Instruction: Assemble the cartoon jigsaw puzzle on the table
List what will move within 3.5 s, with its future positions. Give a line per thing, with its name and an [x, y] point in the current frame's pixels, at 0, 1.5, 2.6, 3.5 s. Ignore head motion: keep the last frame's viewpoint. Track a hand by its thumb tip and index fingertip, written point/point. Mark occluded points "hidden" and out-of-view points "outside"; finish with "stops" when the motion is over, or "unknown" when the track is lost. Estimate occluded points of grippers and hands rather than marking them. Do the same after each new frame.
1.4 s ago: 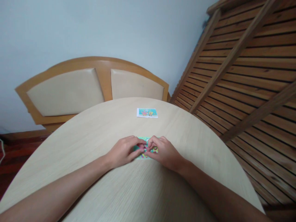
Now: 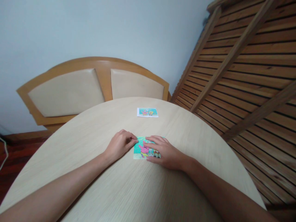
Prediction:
green cartoon jigsaw puzzle: [148, 149] [153, 146] [168, 132] [174, 119]
left hand: [137, 141]/[137, 141] [140, 155]/[141, 142] [132, 140]/[135, 133] [138, 150]/[139, 135]
right hand: [147, 160]/[143, 145] [159, 142]/[154, 133] [167, 140]/[160, 137] [153, 149]/[154, 134]

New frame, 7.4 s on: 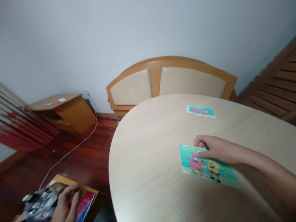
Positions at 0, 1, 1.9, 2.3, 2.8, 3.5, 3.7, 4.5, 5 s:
green cartoon jigsaw puzzle: [208, 166] [197, 143] [198, 146] [204, 152] [205, 151] [203, 147] [202, 147] [199, 141] [204, 140]
left hand: [78, 192]/[77, 187] [193, 138]/[189, 137] [183, 146]/[182, 133] [186, 145]/[190, 143] [186, 135]/[190, 136] [191, 144]/[194, 141] [187, 134]/[188, 134] [191, 143]/[193, 140] [198, 147]/[202, 136]
right hand: [197, 156]/[198, 151] [197, 133]/[193, 130] [205, 166]/[209, 146] [208, 165]/[213, 151] [207, 157]/[206, 154] [202, 140]/[198, 141] [202, 144]/[199, 140] [205, 149]/[195, 142] [211, 133]/[204, 131]

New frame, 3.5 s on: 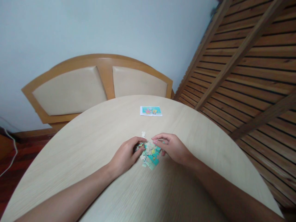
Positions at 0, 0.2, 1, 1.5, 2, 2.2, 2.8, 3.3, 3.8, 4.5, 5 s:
green cartoon jigsaw puzzle: [150, 153] [149, 153] [148, 145] [152, 142] [152, 147] [151, 146] [142, 146] [146, 145] [146, 148] stops
left hand: [144, 148]/[147, 143] [139, 139]/[141, 137] [145, 146]/[147, 142] [151, 147]/[153, 135] [147, 142]/[150, 138] [146, 138]/[147, 135] [137, 125]/[143, 126] [140, 151]/[144, 141] [145, 136]/[144, 135] [147, 138]/[146, 134] [144, 147]/[147, 140]
right hand: [152, 141]/[151, 141] [153, 145]/[151, 140] [156, 148]/[149, 143] [159, 130]/[155, 130] [156, 133]/[152, 133] [157, 132]/[152, 131] [150, 147]/[146, 142] [157, 141]/[147, 138] [156, 136]/[148, 132] [148, 144]/[148, 138] [151, 139]/[150, 141]

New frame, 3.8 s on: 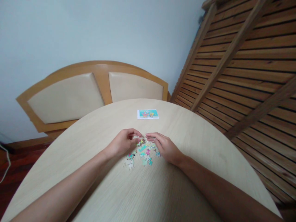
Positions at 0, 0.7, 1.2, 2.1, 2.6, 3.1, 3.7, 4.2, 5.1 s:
left hand: [142, 140]/[142, 138] [145, 141]/[144, 138] [142, 151]/[145, 144] [140, 140]/[140, 140] [139, 150]/[145, 143] [136, 140]/[139, 135] [135, 158]/[140, 146] [140, 149]/[140, 149] [138, 139]/[140, 139]
right hand: [153, 139]/[145, 136] [146, 148]/[145, 141] [149, 142]/[148, 144] [144, 157]/[146, 137] [146, 152]/[142, 145] [152, 140]/[147, 138] [145, 156]/[141, 146] [147, 148]/[142, 146] [147, 149]/[145, 147]

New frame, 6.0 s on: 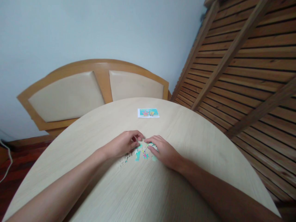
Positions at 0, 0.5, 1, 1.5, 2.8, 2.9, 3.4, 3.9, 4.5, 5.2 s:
green cartoon jigsaw puzzle: [142, 151] [139, 152] [140, 150] [139, 150] [147, 152] stops
left hand: [139, 144]/[142, 141] [124, 160]/[128, 151] [136, 146]/[137, 145] [121, 161]/[126, 155] [142, 155]/[143, 154] [143, 153]/[142, 154] [144, 152]/[142, 152] [139, 147]/[146, 143] [140, 137]/[138, 141] [143, 141]/[139, 146]
right hand: [148, 147]/[144, 143] [138, 168]/[137, 152] [146, 155]/[144, 151] [147, 160]/[146, 156] [150, 160]/[148, 153] [149, 160]/[148, 153] [150, 148]/[151, 151] [153, 157]/[152, 146] [159, 145]/[158, 140] [164, 151]/[153, 145]

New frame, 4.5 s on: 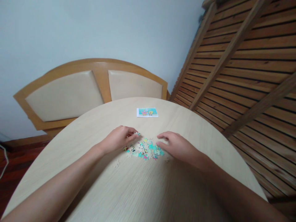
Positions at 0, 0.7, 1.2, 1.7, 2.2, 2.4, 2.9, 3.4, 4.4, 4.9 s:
green cartoon jigsaw puzzle: [145, 149] [146, 149] [146, 148] [146, 149] [148, 149] [147, 149] [141, 148] [142, 149] [135, 150] [132, 146]
left hand: [139, 136]/[137, 140] [142, 140]/[138, 145] [142, 138]/[143, 141] [143, 142]/[144, 141] [142, 152]/[147, 147] [139, 145]/[145, 143] [133, 152]/[137, 138] [138, 147]/[138, 146] [118, 163]/[127, 148] [130, 141]/[128, 140]
right hand: [157, 143]/[157, 139] [163, 149]/[152, 144] [161, 140]/[152, 137] [157, 153]/[155, 148] [160, 141]/[153, 140] [159, 139]/[155, 137] [154, 147]/[152, 146] [143, 163]/[145, 137] [140, 172]/[139, 141] [123, 170]/[131, 136]

